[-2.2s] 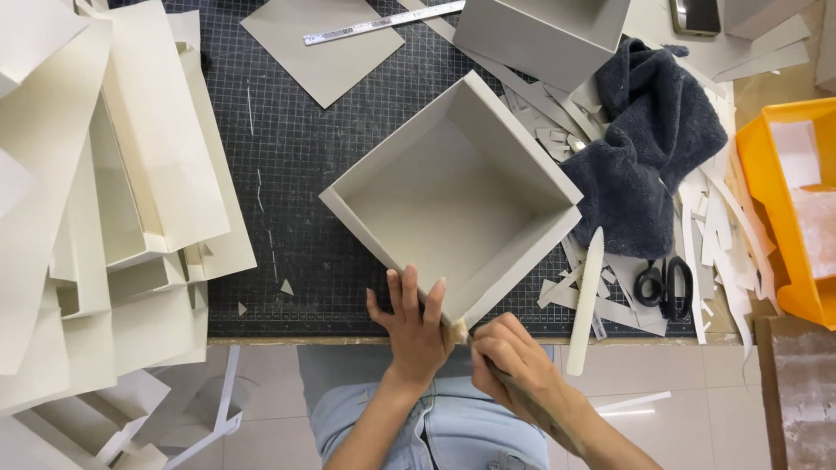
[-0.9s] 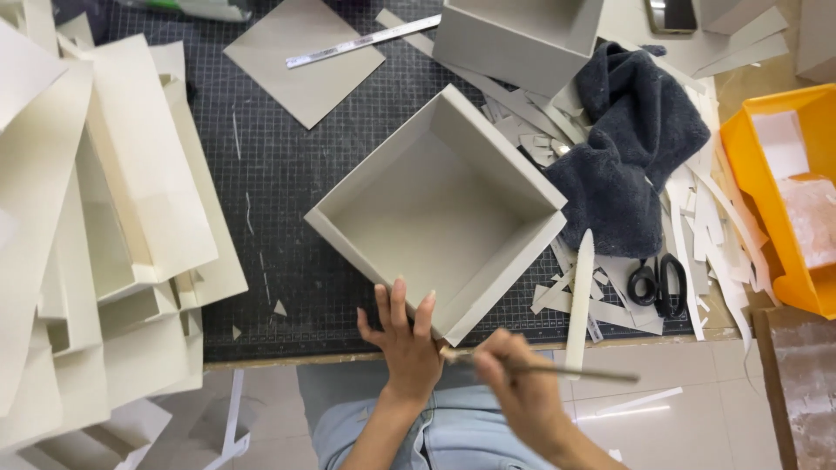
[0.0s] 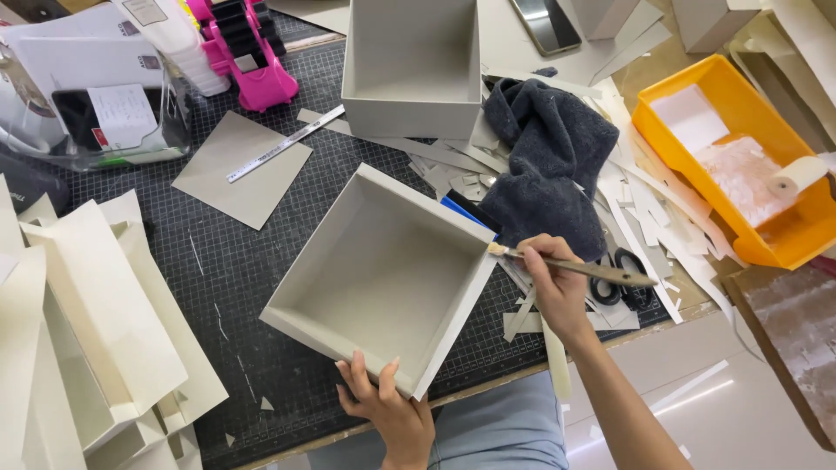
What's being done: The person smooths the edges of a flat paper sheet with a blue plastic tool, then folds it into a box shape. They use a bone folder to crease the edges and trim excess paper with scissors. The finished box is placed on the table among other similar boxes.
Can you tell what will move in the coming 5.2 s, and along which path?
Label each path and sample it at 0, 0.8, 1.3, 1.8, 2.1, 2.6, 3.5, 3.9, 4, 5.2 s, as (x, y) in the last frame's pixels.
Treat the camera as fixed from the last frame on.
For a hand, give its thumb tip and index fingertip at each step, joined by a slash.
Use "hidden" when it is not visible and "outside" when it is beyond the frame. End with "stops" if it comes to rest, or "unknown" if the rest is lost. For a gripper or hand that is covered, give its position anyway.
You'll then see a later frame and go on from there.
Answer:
grey paper-covered open box: (379, 281) (382, 282) (385, 280) (385, 278) (383, 280) (363, 274) (348, 268) stops
wooden-handled glue brush: (572, 265) (520, 304) (474, 417) (503, 398) (575, 265) (797, 235) (800, 243) hidden hidden hidden
white bone folder: (555, 355) (555, 355) (555, 355) (555, 355) (555, 355) (555, 355) (543, 264) (477, 344) (463, 377) (551, 300)
left hand: (417, 388)/(396, 364) (418, 382)/(394, 363) (422, 375)/(398, 358) (425, 384)/(397, 358) (415, 392)/(397, 359) (373, 372)/(357, 350) (443, 286)/(454, 205) (437, 237)/(444, 190) (417, 212)/(438, 191) (436, 325)/(457, 223)
right hand: (527, 250)/(523, 256) (479, 319)/(486, 339) (439, 420)/(452, 425) (459, 405)/(460, 418) (533, 250)/(530, 261) (706, 196)/(706, 196) (532, 265)/(539, 240) (428, 333)/(414, 314) (411, 374)/(393, 353) (445, 299)/(429, 293)

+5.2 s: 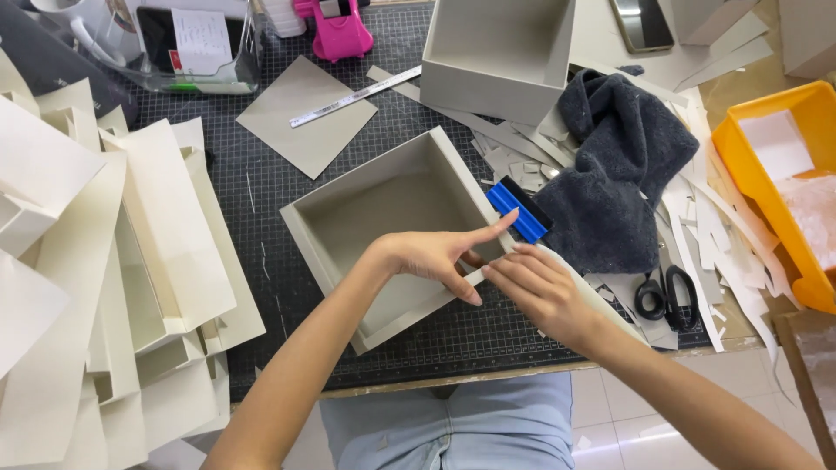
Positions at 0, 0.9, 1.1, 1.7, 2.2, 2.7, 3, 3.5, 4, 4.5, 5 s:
grey paper-covered open box: (398, 235) (401, 234) (402, 232) (403, 232) (402, 235) (415, 236) (422, 230) (419, 220) (413, 227) (417, 231) (416, 233)
white bone folder: (594, 300) (594, 300) (594, 300) (594, 300) (594, 300) (599, 251) (505, 258) (428, 325) (580, 232) (575, 262) (575, 262)
left hand: (485, 305)/(519, 208) (411, 313)/(414, 319) (405, 305)/(410, 311) (369, 333)/(389, 354) (363, 325)/(373, 343) (410, 345)/(424, 354) (454, 340)/(433, 300) (437, 329)/(417, 302) (394, 331)/(390, 282) (436, 308)/(448, 303) (401, 312)/(410, 315)
right hand: (498, 282)/(480, 273) (490, 277)/(484, 272) (450, 298)/(451, 303) (406, 324)/(408, 332) (446, 304)/(427, 288) (603, 271)/(605, 258) (508, 286)/(499, 242) (436, 357)/(420, 312) (573, 238)/(579, 203) (470, 310)/(459, 304) (472, 293)/(460, 302)

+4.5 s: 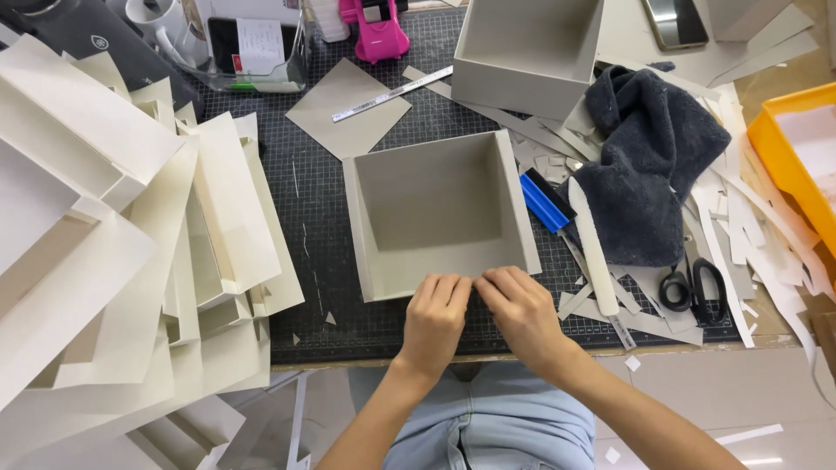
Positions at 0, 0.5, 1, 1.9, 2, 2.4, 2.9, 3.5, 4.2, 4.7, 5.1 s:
grey paper-covered open box: (440, 215) (439, 217) (435, 219) (440, 219) (429, 217) (412, 180) (397, 176) (393, 180) (391, 177) (389, 173) (385, 175)
white bone folder: (593, 245) (593, 245) (593, 245) (588, 232) (599, 233) (520, 270) (484, 272) (477, 284) (479, 273) (489, 250) (498, 224)
left hand: (457, 289)/(468, 283) (423, 288)/(431, 292) (393, 287)/(401, 300) (394, 162)/(405, 147) (378, 152)/(392, 149) (432, 212)/(439, 138) (434, 199)/(437, 121) (430, 209)/(430, 127) (430, 204)/(427, 124) (431, 204)/(425, 125) (422, 210)/(425, 126)
right hand: (487, 288)/(477, 283) (490, 274)/(478, 283) (503, 276)/(501, 282) (578, 243)/(604, 218) (594, 241)/(602, 230) (497, 258)/(482, 240) (471, 260)/(451, 234) (460, 269)/(440, 237) (450, 255)/(435, 227) (460, 229)/(449, 209) (467, 201)/(457, 180)

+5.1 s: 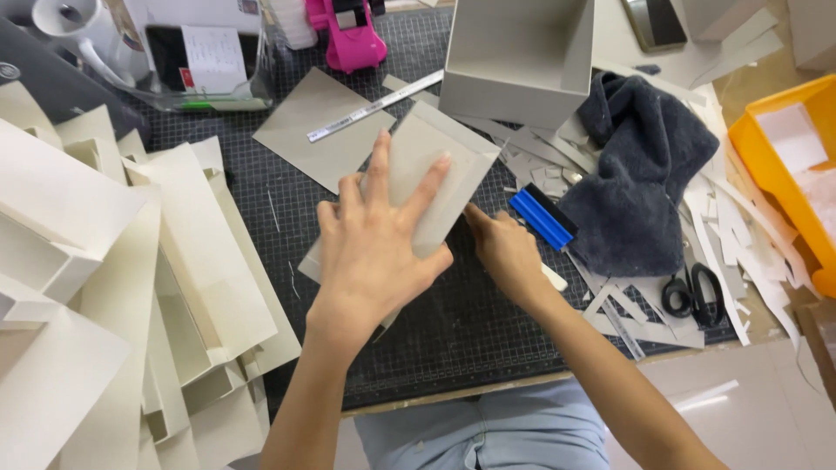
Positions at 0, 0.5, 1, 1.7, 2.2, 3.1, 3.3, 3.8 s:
grey paper-covered open box: (398, 215) (397, 209) (398, 209) (397, 207) (408, 201) (415, 196) (416, 199) (420, 203)
white bone folder: (512, 248) (513, 245) (507, 254) (499, 292) (506, 287) (480, 340) (474, 332) (500, 301)
left hand: (443, 250)/(442, 159) (441, 243)/(438, 153) (446, 244)/(439, 152) (450, 241)/(439, 149) (453, 244)/(449, 151) (454, 246)/(459, 156) (454, 246)/(459, 158) (489, 238)/(444, 151)
right hand: (474, 222)/(459, 198) (474, 220)/(467, 201) (477, 238)/(454, 217) (471, 279)/(448, 252) (472, 285)/(445, 256) (432, 328)/(437, 334) (437, 329)/(414, 305) (470, 293)/(451, 262)

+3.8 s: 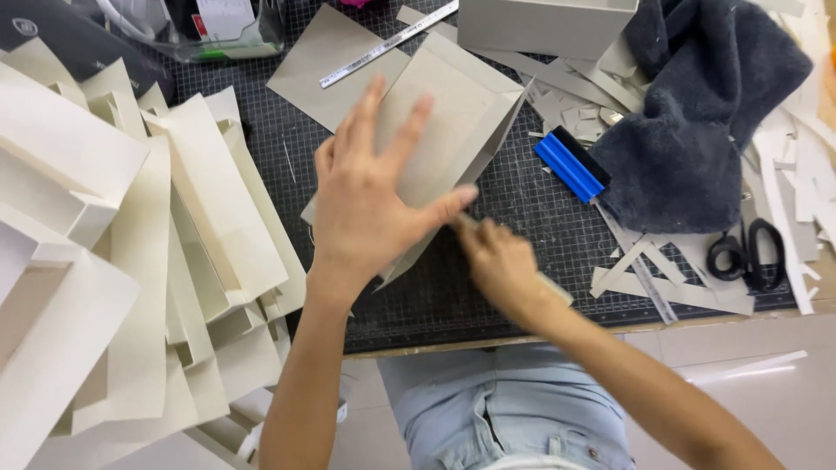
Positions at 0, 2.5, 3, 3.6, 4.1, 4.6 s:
white bone folder: (512, 258) (469, 290) (471, 291) (476, 268) (522, 256) (531, 225)
right hand: (481, 249)/(461, 217) (500, 299)/(490, 276) (503, 299)/(491, 277) (489, 269)/(501, 238) (490, 234)/(484, 207) (496, 209)/(499, 203)

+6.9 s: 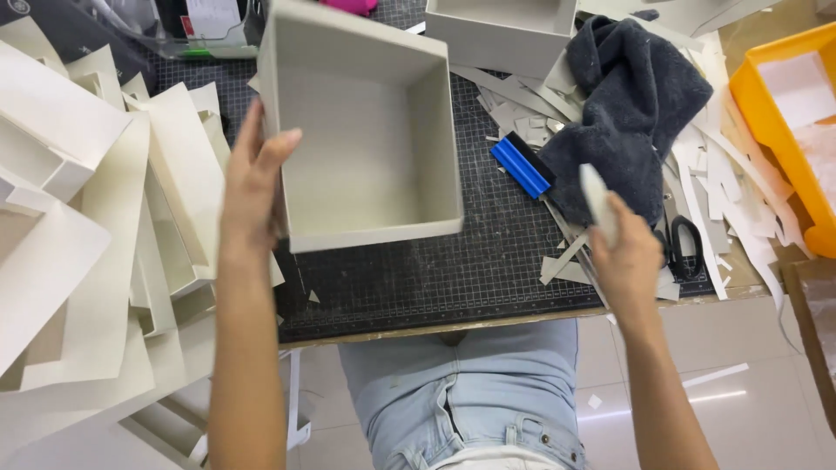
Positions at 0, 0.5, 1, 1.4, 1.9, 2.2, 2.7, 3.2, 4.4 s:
grey paper-covered open box: (363, 131) (398, 186) (388, 186) (411, 217) (423, 232) (422, 229) (424, 229) (428, 227) (461, 203)
white bone folder: (605, 219) (556, 221) (561, 236) stops
black-handled scissors: (677, 242) (677, 242) (672, 229) (561, 263) (552, 257) (546, 252) (542, 250) (544, 245) (406, 336)
left hand: (304, 136)/(261, 101) (352, 224)/(309, 199) (465, 230)/(464, 234) (462, 235)/(458, 247) (458, 243)/(451, 255) (452, 240)/(445, 255) (452, 237)/(448, 251) (457, 232)/(455, 247) (489, 155)/(446, 144)
right hand: (589, 227)/(606, 193) (599, 230)/(593, 208) (667, 245)/(693, 223) (555, 318)/(579, 262) (551, 297)/(570, 265) (544, 287)/(565, 264) (543, 286)/(559, 260) (548, 285)/(558, 250) (447, 389)/(413, 345)

